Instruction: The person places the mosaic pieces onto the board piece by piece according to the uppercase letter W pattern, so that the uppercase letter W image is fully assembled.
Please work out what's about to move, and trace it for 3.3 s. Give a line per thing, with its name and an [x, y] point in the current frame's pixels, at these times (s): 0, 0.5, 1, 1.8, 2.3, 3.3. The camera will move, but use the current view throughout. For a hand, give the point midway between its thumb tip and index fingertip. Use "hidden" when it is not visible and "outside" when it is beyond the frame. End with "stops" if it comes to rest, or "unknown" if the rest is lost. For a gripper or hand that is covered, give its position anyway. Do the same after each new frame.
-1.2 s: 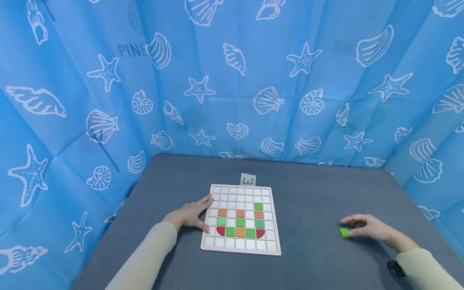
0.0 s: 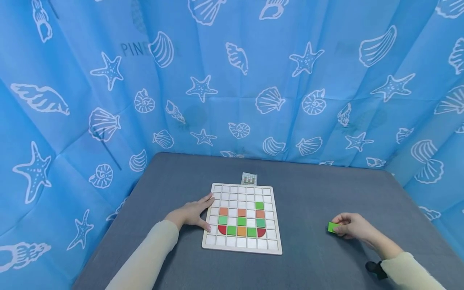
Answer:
green square mosaic tile: [333, 227] [312, 218] [290, 210] [263, 199] [247, 199] [228, 203]
right hand: [337, 227] [317, 217] [295, 210] [269, 199] [253, 197] [233, 199]

